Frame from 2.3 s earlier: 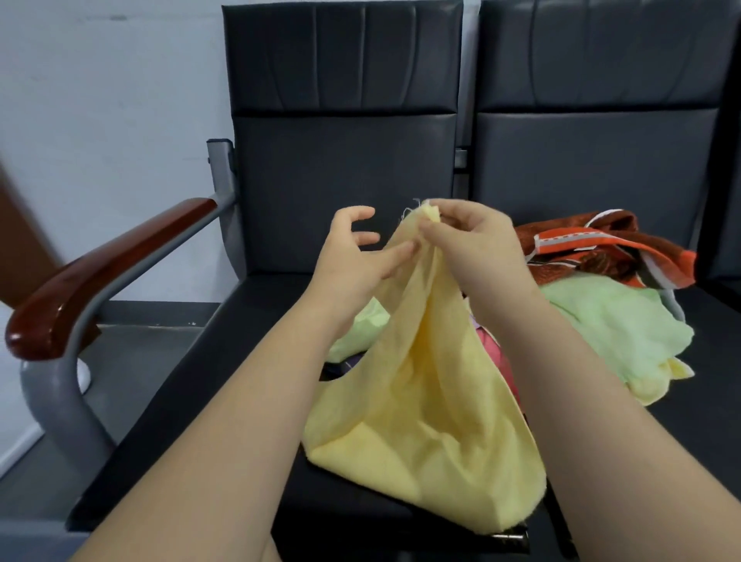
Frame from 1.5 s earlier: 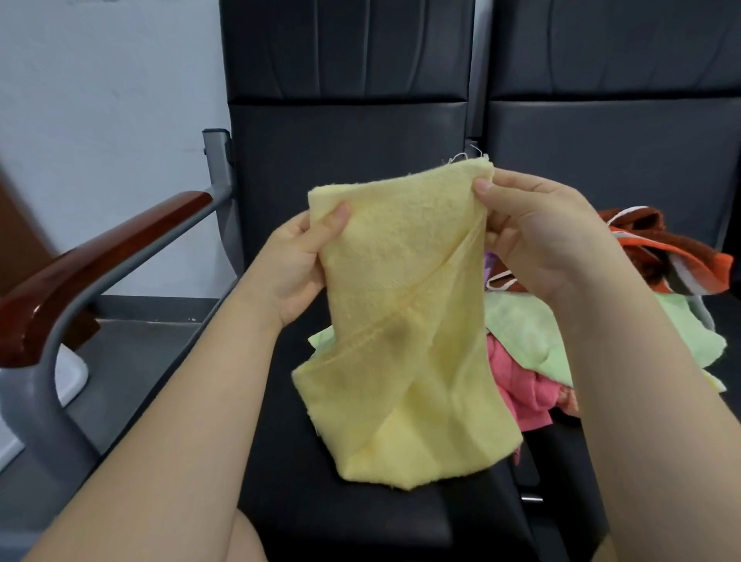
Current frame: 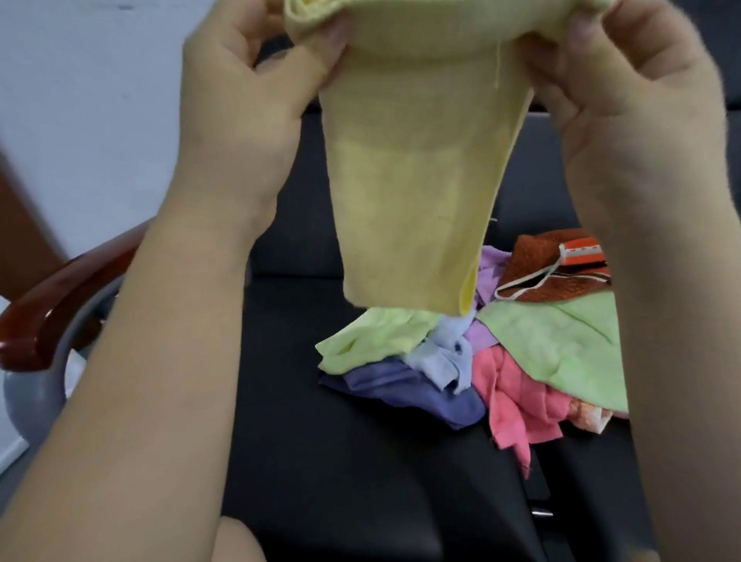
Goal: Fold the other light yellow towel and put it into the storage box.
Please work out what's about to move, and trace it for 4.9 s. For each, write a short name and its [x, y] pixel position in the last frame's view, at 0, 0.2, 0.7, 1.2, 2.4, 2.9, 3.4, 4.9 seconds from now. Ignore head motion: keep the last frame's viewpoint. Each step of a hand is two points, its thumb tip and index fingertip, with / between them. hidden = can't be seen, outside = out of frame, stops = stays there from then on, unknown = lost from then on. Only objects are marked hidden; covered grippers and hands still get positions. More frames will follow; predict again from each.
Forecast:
light yellow towel: [417, 145] [410, 229] [420, 422] [413, 356] [414, 376] [394, 356] [250, 331] outside
left hand: [342, 45]/[335, 29] [330, 205]/[330, 191] [324, 440]/[341, 425] [362, 297]/[356, 295] [380, 351]/[364, 352] [339, 324]/[340, 331] [152, 262]/[167, 247] outside
right hand: [560, 40]/[553, 32] [522, 177]/[519, 161] [550, 432]/[519, 411] [459, 298]/[464, 302] [446, 349]/[458, 354] [433, 307]/[442, 318] [312, 290]/[312, 303] outside

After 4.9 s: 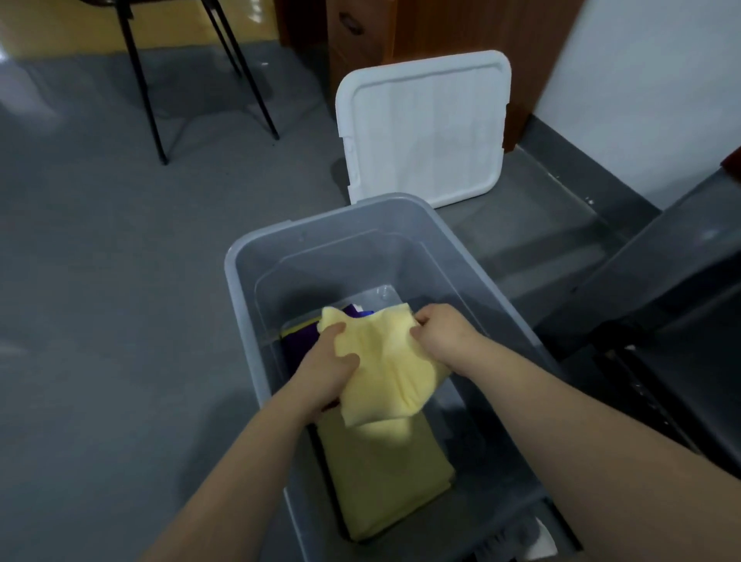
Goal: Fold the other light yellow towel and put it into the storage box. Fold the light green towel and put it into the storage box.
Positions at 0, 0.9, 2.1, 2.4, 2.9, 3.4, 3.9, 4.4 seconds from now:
light yellow towel: [384, 362] [372, 374] hidden hidden hidden hidden hidden hidden
left hand: [352, 354]/[342, 316] [377, 347]/[360, 314] outside outside outside outside outside outside
right hand: [414, 328]/[416, 332] [426, 338]/[419, 331] outside outside outside unknown

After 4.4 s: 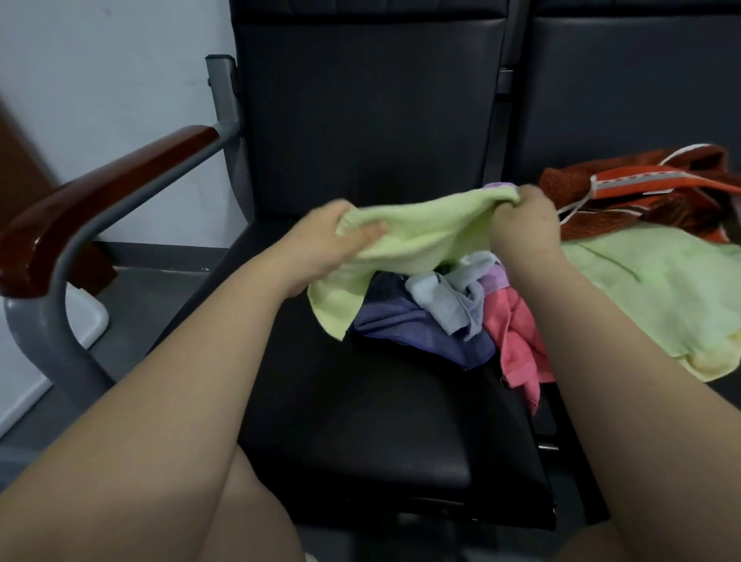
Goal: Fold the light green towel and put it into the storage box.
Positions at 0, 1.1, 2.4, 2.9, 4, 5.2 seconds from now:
light green towel: [417, 238] [429, 269] [458, 242] [425, 129] [414, 209] [407, 376]
left hand: [385, 223]/[372, 229] [330, 257]/[356, 235] [357, 224]/[364, 221] [231, 42]/[246, 39] [298, 153]/[308, 162] [338, 286]/[347, 281]
right hand: [512, 209]/[500, 201] [501, 217]/[478, 229] [526, 268]/[528, 272] outside/[649, 21] [550, 146]/[535, 161] [440, 288]/[454, 277]

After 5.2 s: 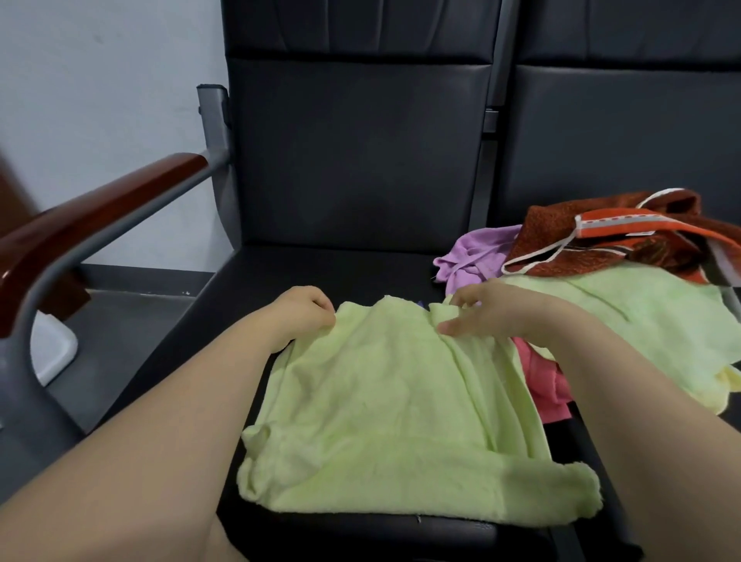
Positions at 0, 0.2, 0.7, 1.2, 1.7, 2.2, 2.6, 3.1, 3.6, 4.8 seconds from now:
light green towel: [399, 417] [403, 413] [401, 419] [401, 412] [404, 410] [407, 373] [422, 374] [419, 327] [442, 283] [399, 379]
left hand: [328, 321]/[337, 316] [329, 318]/[329, 313] [331, 355]/[331, 352] [346, 329]/[347, 326] [351, 347]/[337, 343] [330, 298]/[317, 291] [324, 313]/[298, 311] [240, 192]/[224, 189] [166, 95]/[148, 64] [396, 238]/[407, 240]
right hand: [434, 326]/[447, 313] [453, 294]/[466, 293] [435, 325]/[433, 328] [474, 304]/[478, 297] [471, 284]/[472, 299] [523, 206]/[523, 225] [568, 190]/[559, 199] [668, 132]/[639, 183] outside [401, 223]/[403, 229]

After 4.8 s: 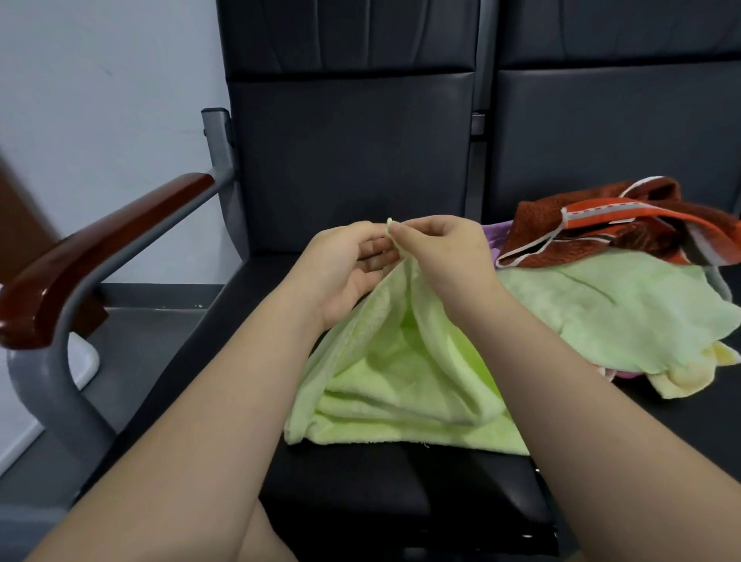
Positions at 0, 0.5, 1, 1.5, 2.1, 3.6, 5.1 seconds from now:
light green towel: [399, 365] [422, 336] [460, 287] [440, 245] [435, 278] [414, 355] [413, 362]
left hand: [389, 238]/[399, 238] [396, 247]/[356, 216] [390, 193]/[410, 192] [334, 97]/[324, 91] [319, 81]/[305, 71] [401, 428]/[392, 418] [362, 430]/[375, 420]
right hand: [392, 223]/[395, 229] [421, 188]/[415, 180] [562, 79]/[517, 69] [591, 52]/[591, 22] [572, 70]/[619, 48] [490, 372]/[487, 371] [469, 428]/[478, 412]

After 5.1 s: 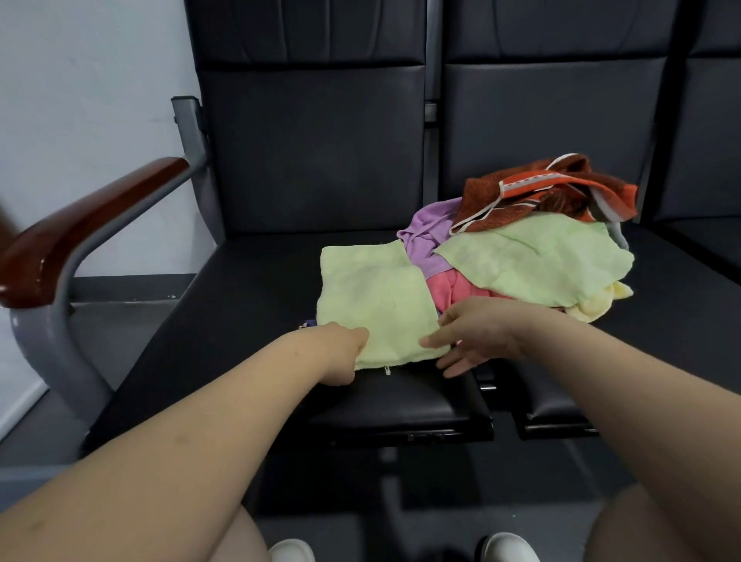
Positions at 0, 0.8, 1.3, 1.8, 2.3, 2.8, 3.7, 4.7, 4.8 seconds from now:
light green towel: [377, 304] [385, 290] [382, 311] [369, 326] [366, 323] [370, 308] [361, 309] [122, 327] [65, 359]
left hand: [338, 362]/[348, 354] [310, 300]/[320, 294] [311, 294]/[318, 286] [319, 285]/[314, 303] [331, 275]/[335, 275] [333, 274]/[333, 284] [318, 309]/[323, 304] [0, 294]/[43, 311] outside
right hand: [424, 350]/[431, 340] [465, 293]/[454, 294] [472, 276]/[441, 269] [387, 277]/[407, 285] [371, 288]/[376, 289] [386, 269]/[397, 272] [356, 261]/[372, 265] [169, 275]/[168, 288] [100, 285]/[111, 294]

